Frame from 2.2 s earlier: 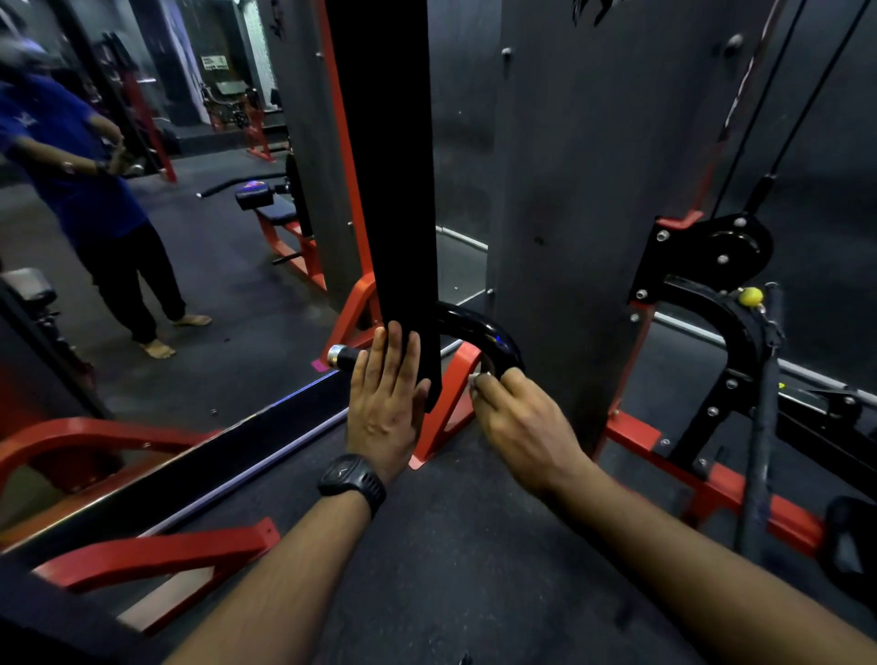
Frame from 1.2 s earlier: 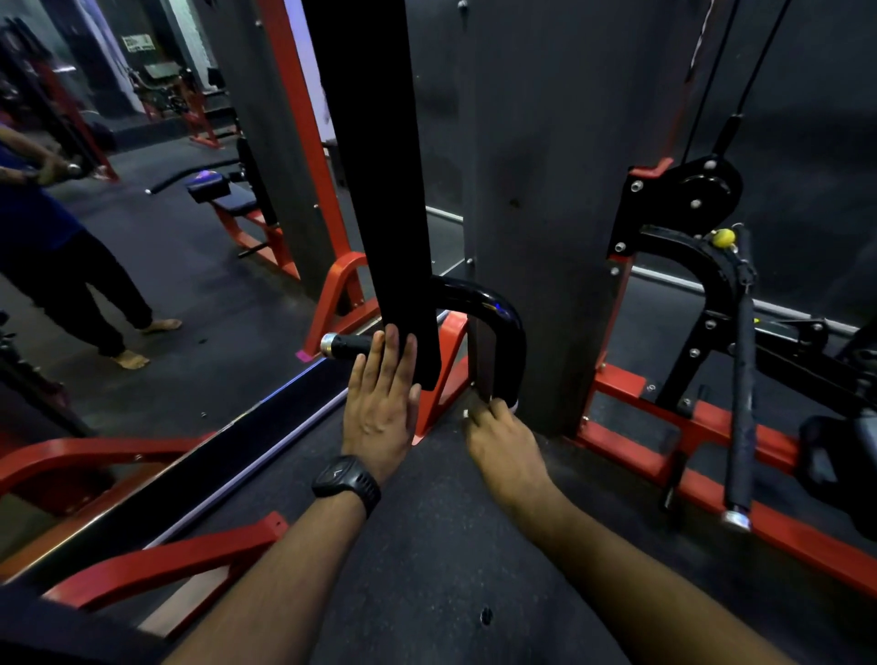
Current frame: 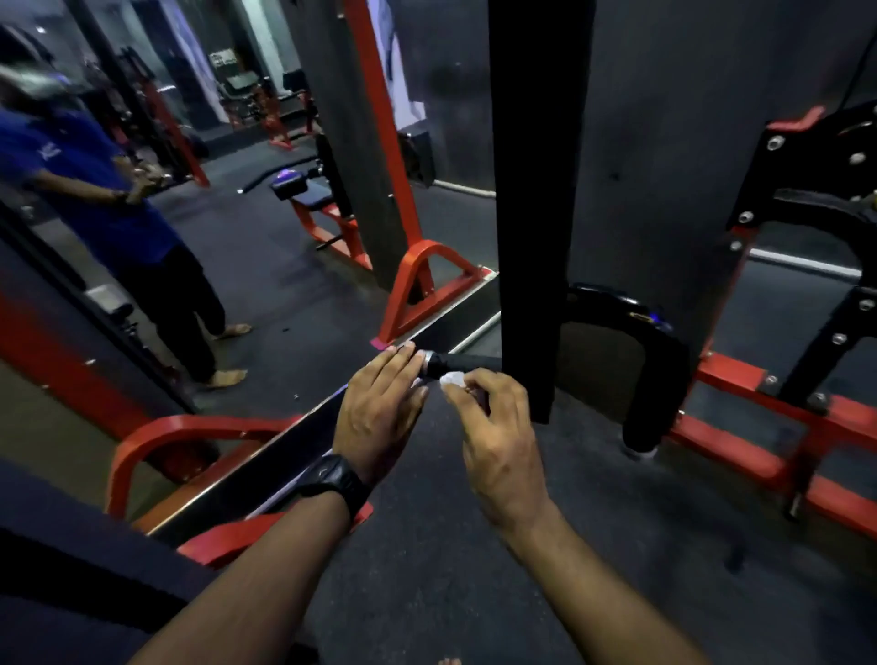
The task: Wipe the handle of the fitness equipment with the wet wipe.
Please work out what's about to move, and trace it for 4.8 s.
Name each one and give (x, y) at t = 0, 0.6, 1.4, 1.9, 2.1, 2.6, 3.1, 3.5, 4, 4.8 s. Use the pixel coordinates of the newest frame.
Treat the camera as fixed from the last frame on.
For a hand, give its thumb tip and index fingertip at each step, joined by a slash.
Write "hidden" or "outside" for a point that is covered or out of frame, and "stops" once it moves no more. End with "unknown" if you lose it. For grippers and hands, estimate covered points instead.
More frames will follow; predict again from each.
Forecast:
white wet wipe: (452, 380) (456, 347) (484, 339) (481, 322) (479, 334) (493, 357) (477, 346) (467, 329) stops
black machine arm with handles: (533, 274) (590, 272) (586, 274) (570, 273) (571, 265) (569, 268) (564, 264) (552, 255) (538, 244) (524, 240)
left hand: (418, 382)/(414, 351) (423, 365)/(428, 340) (431, 355)/(436, 334) stops
right hand: (469, 397)/(455, 374) (454, 371)/(455, 345) (474, 350)/(485, 333) (466, 337)/(476, 324) (471, 343)/(485, 330) (483, 365)/(484, 361) (470, 357)/(472, 351) (464, 351)/(472, 327) (460, 337)/(457, 334) (466, 339)/(476, 336)

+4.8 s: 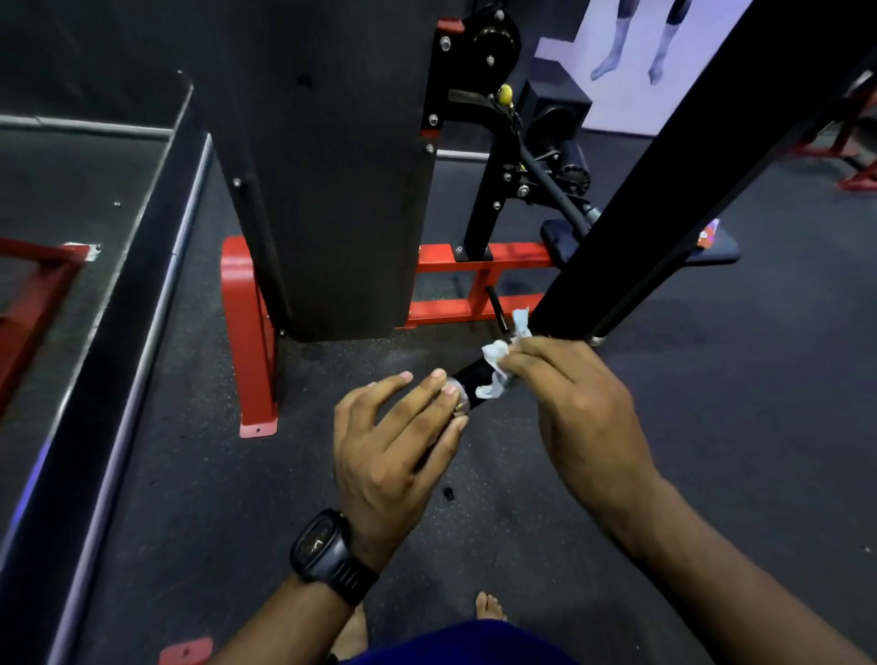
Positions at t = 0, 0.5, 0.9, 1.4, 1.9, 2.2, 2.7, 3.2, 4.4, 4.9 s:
white wet wipe: (503, 357) (489, 395) (510, 373) (517, 354) (488, 364) (608, 390) (757, 358) (720, 272) (614, 298) (601, 279)
black machine arm with handles: (651, 213) (643, 234) (638, 237) (641, 234) (659, 221) (662, 245) stops
long black cable bar with chrome ends: (528, 158) (528, 158) (528, 158) (528, 158) (528, 158) (528, 158) (528, 158) (528, 158) (524, 138) (524, 139)
left hand: (452, 413)/(450, 382) (450, 411)/(449, 385) (448, 413)/(448, 384) (447, 407)/(446, 381) (445, 415)/(460, 390) (545, 413)/(562, 384) (746, 370)/(736, 340) (696, 277)/(680, 264) (624, 303)/(605, 307) (627, 300)/(608, 310)
right hand: (543, 367)/(516, 354) (501, 390)/(504, 375) (501, 385)/(493, 364) (515, 364)/(520, 359) (490, 379)/(480, 371) (623, 381)/(619, 361) (764, 350)/(759, 353) (717, 270)/(720, 265) (626, 297)/(616, 298) (606, 276)/(598, 276)

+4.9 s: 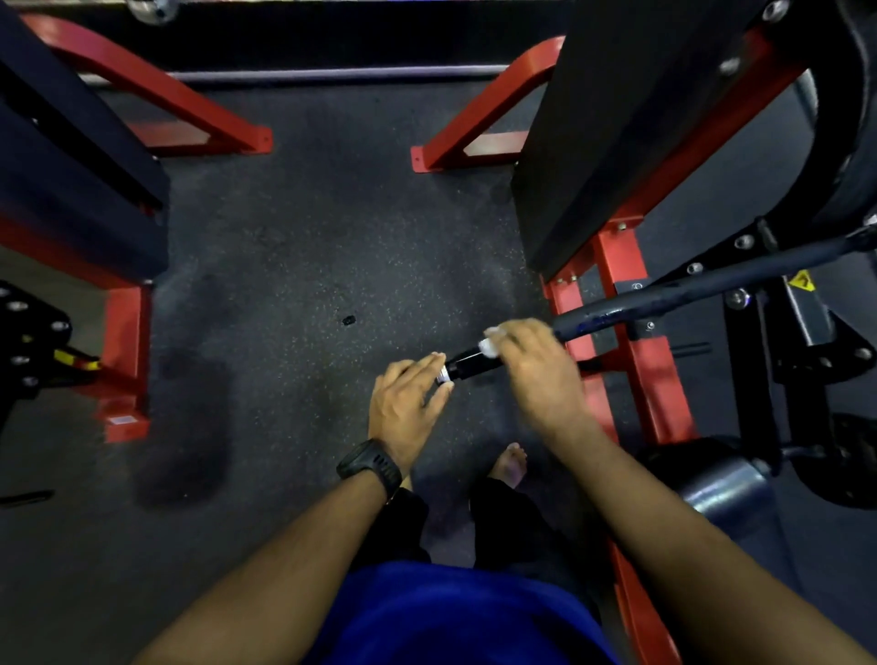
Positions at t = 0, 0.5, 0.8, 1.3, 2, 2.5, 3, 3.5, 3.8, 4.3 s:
white wet wipe: (491, 343) (460, 364) (507, 372) (498, 378) (487, 342) (476, 360) (484, 348) (531, 321) (524, 334) (534, 365)
left hand: (447, 381)/(439, 360) (449, 391)/(442, 367) (451, 395)/(444, 371) (448, 389)/(442, 363) (444, 378)/(436, 354) (445, 379)/(439, 359) (446, 379)/(442, 359) (451, 377)/(452, 353) stops
right hand: (500, 357)/(494, 335) (486, 375)/(480, 359) (501, 388)/(502, 380) (484, 382)/(496, 372) (485, 347)/(486, 338) (501, 347)/(494, 343) (502, 333)/(507, 332) (525, 343)/(519, 327) (535, 352)/(533, 345) (516, 369)/(520, 366)

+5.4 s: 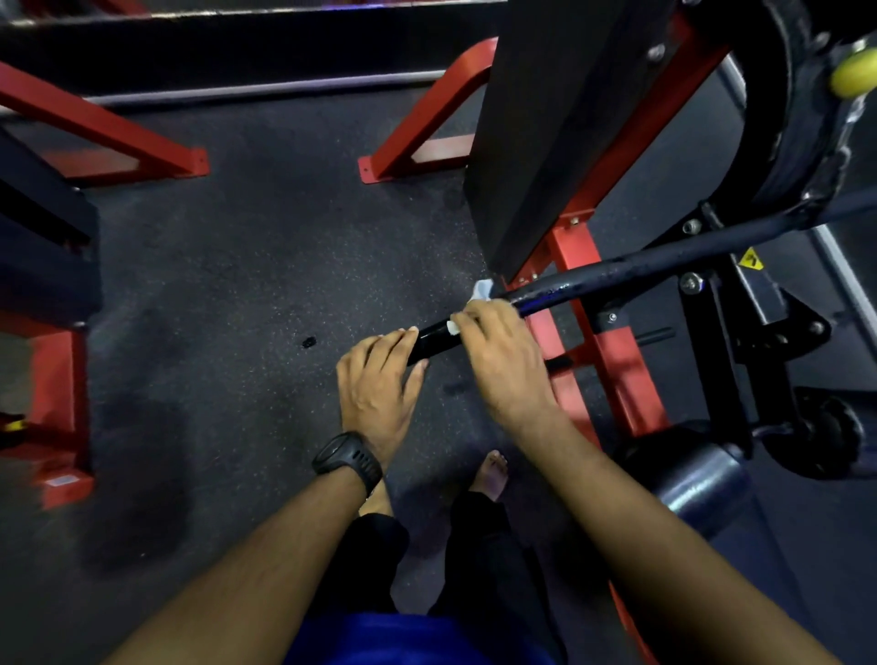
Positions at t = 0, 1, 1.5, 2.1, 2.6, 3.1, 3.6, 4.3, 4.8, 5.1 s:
white wet wipe: (476, 298) (514, 292) (512, 303) (515, 347) (538, 341) (528, 302) (541, 282) (494, 322) (590, 287) (536, 325)
long black cable bar with chrome ends: (802, 217) (799, 212) (802, 211) (807, 215) (812, 213) (812, 211) (811, 203) (822, 204) stops
left hand: (418, 359)/(406, 331) (440, 372)/(428, 338) (444, 367)/(439, 333) (450, 371)/(442, 343) (457, 370)/(448, 337) (459, 348)/(446, 314) (469, 345)/(462, 315) (487, 357)/(478, 329) (500, 360)/(489, 329) (499, 361)/(491, 327)
right hand: (477, 334)/(469, 313) (523, 296)/(506, 298) (528, 317)/(515, 302) (498, 361)/(508, 354) (525, 344)/(527, 342) (534, 319)/(528, 300) (553, 300)/(541, 290) (525, 312)/(503, 319) (603, 304)/(588, 287) (539, 348)/(528, 334)

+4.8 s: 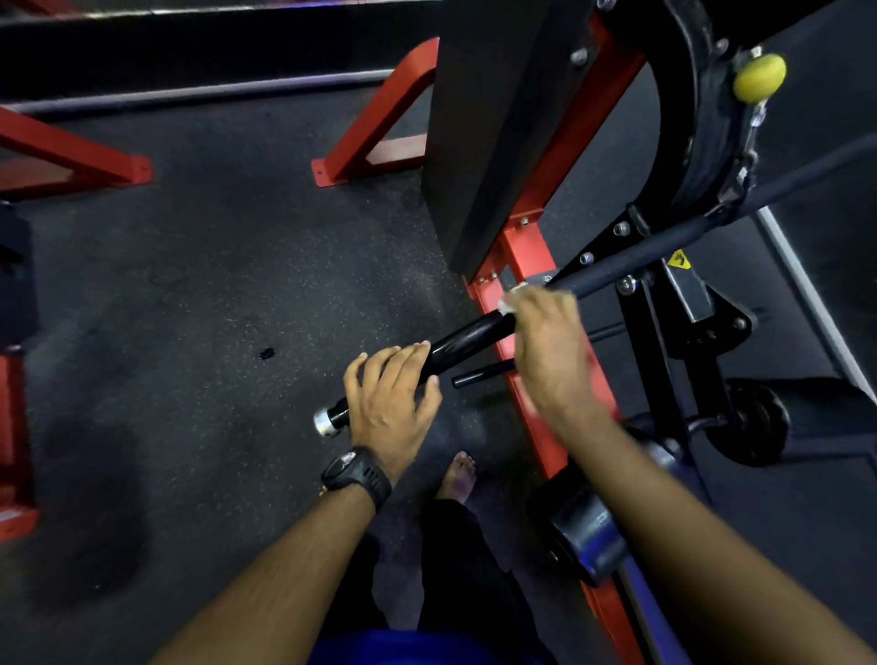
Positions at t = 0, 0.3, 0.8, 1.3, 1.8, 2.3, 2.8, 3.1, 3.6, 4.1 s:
white wet wipe: (514, 298) (462, 339) (501, 334) (479, 355) (516, 329) (472, 295) (526, 288) (529, 283) (550, 278) (535, 310)
long black cable bar with chrome ends: (722, 215) (724, 213) (726, 214) (729, 213) (733, 210) (733, 209) (736, 209) stops
left hand: (428, 375)/(417, 344) (428, 376)/(420, 342) (433, 372)/(422, 338) (435, 368)/(424, 333) (435, 353)/(427, 320) (445, 346)/(436, 316) (462, 357)/(451, 328) (466, 353)/(455, 324) (475, 351)/(460, 324) (480, 348)/(466, 321)
right hand: (527, 314)/(512, 297) (465, 362)/(455, 348) (499, 341)/(503, 328) (489, 345)/(492, 338) (510, 319)/(517, 318) (486, 315)/(472, 309) (540, 286)/(515, 286) (524, 290)/(503, 296) (550, 298)/(528, 286) (533, 333)/(528, 315)

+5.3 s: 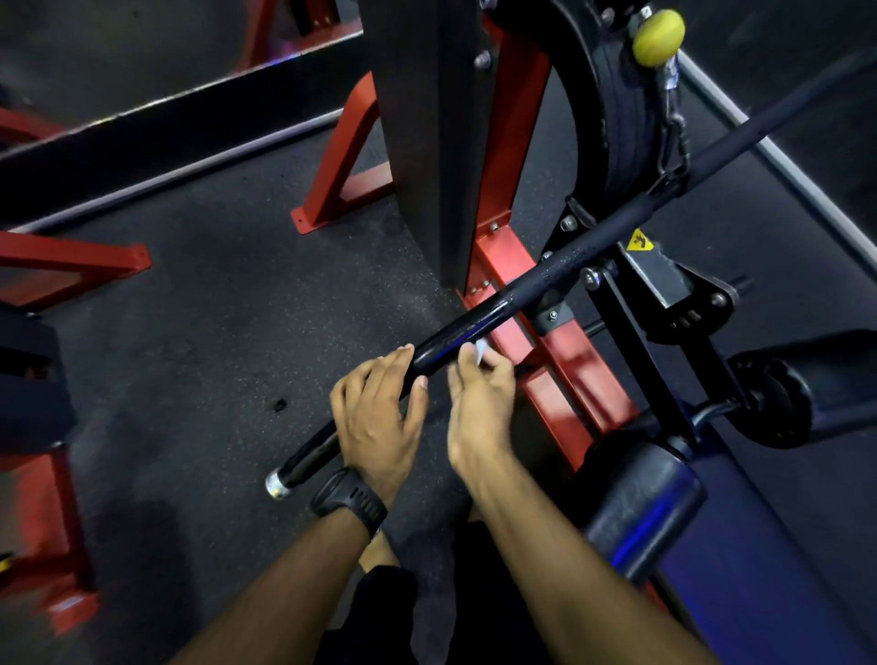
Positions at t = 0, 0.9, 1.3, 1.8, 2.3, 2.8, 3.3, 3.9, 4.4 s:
white wet wipe: (481, 351) (485, 273) (470, 298) (473, 289) (502, 288) (517, 308) (528, 299) (486, 265) (513, 263)
left hand: (418, 377)/(406, 347) (450, 345)/(439, 325) (453, 348)/(444, 329) (451, 346)/(442, 326) (449, 341)/(443, 321) (444, 334)/(440, 312) (446, 329)/(441, 307) (463, 323)/(457, 304) (475, 333)/(468, 316)
right hand: (481, 339)/(487, 335) (506, 303)/(482, 293) (511, 294)/(476, 293) (517, 289)/(486, 284) (515, 311)/(503, 292) (496, 320)/(506, 306) (503, 310)/(515, 298) (490, 283)/(478, 278) (531, 301)/(497, 286)

